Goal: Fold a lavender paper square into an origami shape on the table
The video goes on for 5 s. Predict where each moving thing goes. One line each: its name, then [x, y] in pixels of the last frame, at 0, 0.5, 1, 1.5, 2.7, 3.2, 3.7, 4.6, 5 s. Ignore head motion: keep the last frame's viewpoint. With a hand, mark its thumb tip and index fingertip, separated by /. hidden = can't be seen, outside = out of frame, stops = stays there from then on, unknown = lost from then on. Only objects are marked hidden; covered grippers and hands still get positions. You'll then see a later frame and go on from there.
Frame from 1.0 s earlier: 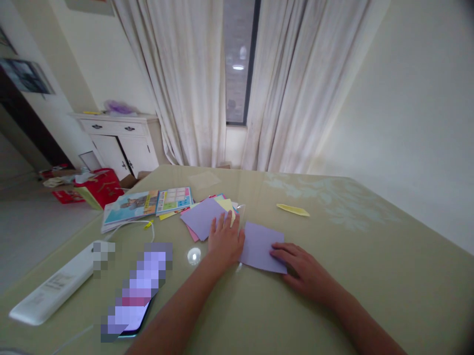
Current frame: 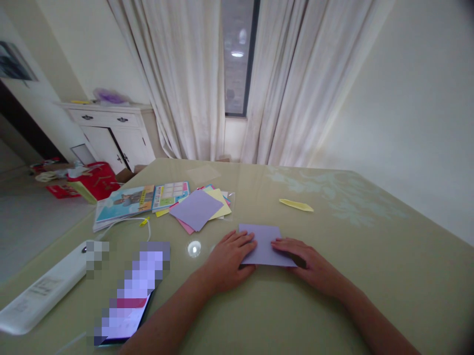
lavender paper square: [263, 245] [263, 245] [264, 244] [264, 243] [265, 243] [264, 243] [265, 243] [265, 254] [268, 264]
left hand: [253, 267]/[259, 244] [256, 269]/[260, 245] [258, 264]/[262, 249] [257, 259]/[262, 249] [258, 259]/[262, 246] [258, 259]/[262, 245] [257, 259]/[261, 245] [258, 259]/[253, 236] [264, 275]/[254, 253]
right hand: [284, 267]/[272, 247] [281, 271]/[272, 243] [281, 262]/[272, 243] [280, 258]/[272, 243] [282, 257]/[272, 244] [282, 257]/[272, 245] [282, 257]/[272, 245] [280, 257]/[279, 259] [282, 250]/[282, 253]

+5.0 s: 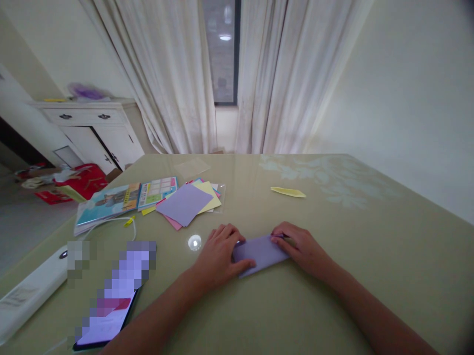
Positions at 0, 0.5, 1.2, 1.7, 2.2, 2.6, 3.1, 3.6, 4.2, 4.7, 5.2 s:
lavender paper square: [260, 253] [252, 242] [254, 269] [257, 283] [257, 285] [257, 286] [255, 279] [250, 277] [251, 291] [232, 247] [248, 273]
left hand: [256, 264]/[246, 244] [246, 248]/[245, 245] [252, 245]/[251, 249] [246, 251]/[246, 248] [245, 250]/[247, 252] [245, 252]/[247, 252] [241, 246]/[242, 250] [238, 240]/[238, 243] [251, 249]/[249, 240] [219, 219]/[217, 225] [238, 237]/[232, 221]
right hand: [273, 238]/[273, 241] [269, 237]/[272, 212] [257, 238]/[262, 242] [255, 249]/[261, 255] [257, 253]/[265, 260] [258, 252]/[265, 259] [261, 239]/[265, 254] [262, 232]/[259, 249] [248, 250]/[253, 273] [252, 245]/[251, 261] [248, 252]/[249, 256]

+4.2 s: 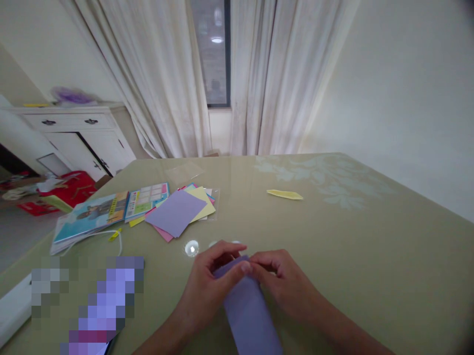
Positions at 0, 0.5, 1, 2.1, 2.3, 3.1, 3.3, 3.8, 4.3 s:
lavender paper square: [248, 311] [226, 260] [244, 289] [249, 251] [235, 235] [243, 244] [243, 254] [239, 252] [248, 259]
left hand: [247, 262]/[245, 251] [211, 229]/[210, 235] [232, 249]/[226, 230] [246, 257]/[245, 258] [235, 244]/[234, 245] [237, 245]/[236, 249] [242, 253]/[237, 260] [231, 238]/[221, 253] [238, 260]/[246, 256]
right hand: [243, 263]/[250, 288] [249, 256]/[247, 273] [244, 265]/[245, 268] [256, 238]/[254, 252] [251, 240]/[250, 256] [255, 241]/[258, 217] [260, 242]/[256, 219] [261, 249]/[260, 247] [265, 249]/[257, 253]

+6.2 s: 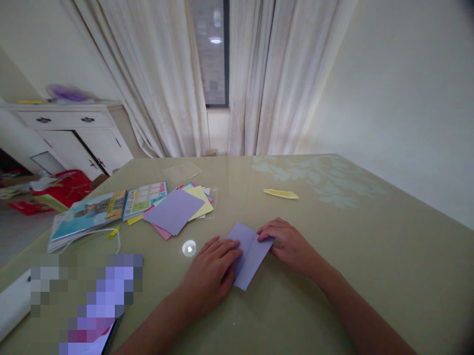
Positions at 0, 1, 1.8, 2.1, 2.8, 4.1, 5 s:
lavender paper square: [246, 252] [244, 253] [242, 244] [242, 244] [243, 241] stops
left hand: [229, 268]/[245, 253] [240, 271]/[241, 246] [229, 254]/[240, 246] [220, 256]/[239, 252] [236, 257]/[236, 258] [235, 258]/[237, 257] [232, 252]/[237, 252]
right hand: [268, 243]/[258, 243] [260, 254]/[253, 246] [254, 279]/[245, 271] [253, 274]/[244, 268] [249, 256]/[249, 263] [248, 256]/[249, 261] [252, 253]/[253, 255]

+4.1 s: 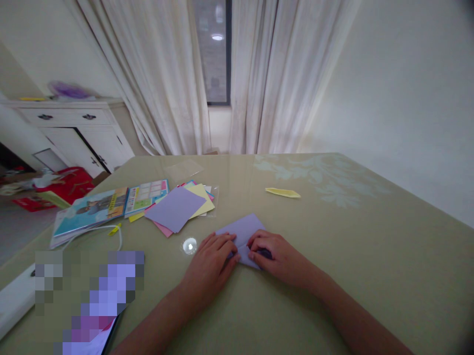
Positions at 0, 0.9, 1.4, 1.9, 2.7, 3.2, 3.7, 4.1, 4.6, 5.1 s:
left hand: [236, 257]/[237, 255] [233, 251]/[238, 250] [232, 249]/[237, 253] [227, 252]/[240, 252] [233, 260]/[236, 260] [243, 275]/[245, 259] [245, 277]/[247, 255] [232, 244]/[231, 248] [230, 242]/[232, 240] [228, 239]/[231, 240]
right hand: [249, 254]/[250, 259] [253, 252]/[254, 254] [254, 250]/[253, 250] [253, 250]/[250, 249] [259, 274]/[249, 257] [268, 255]/[253, 249] [266, 251]/[258, 252] [264, 241]/[266, 246] [264, 242]/[264, 239] [262, 235]/[261, 233]

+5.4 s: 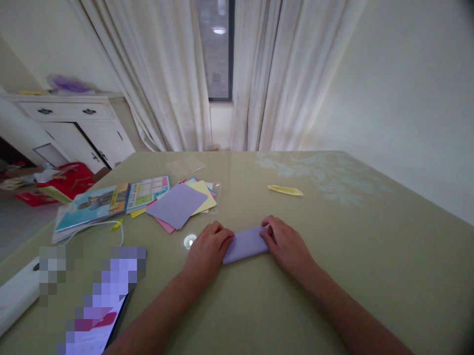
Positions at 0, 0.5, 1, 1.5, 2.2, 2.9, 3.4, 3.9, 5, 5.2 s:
lavender paper square: [246, 244] [248, 244] [248, 244] [248, 244] [248, 244] [247, 238] [246, 246] [246, 250] [247, 257] [245, 255]
left hand: [231, 236]/[234, 238] [238, 248]/[237, 244] [235, 250]/[238, 240] [234, 250]/[241, 241] [238, 252]/[241, 241] [226, 247]/[240, 240] [219, 271]/[243, 255] [224, 279]/[246, 256] [229, 286]/[250, 266] [231, 288]/[253, 273]
right hand: [264, 232]/[263, 229] [264, 232]/[262, 235] [262, 236]/[263, 238] [261, 236]/[263, 239] [259, 238]/[262, 239] [267, 249]/[261, 247] [278, 264]/[264, 261] [276, 266]/[262, 261] [272, 273]/[262, 271] [269, 294]/[262, 275]

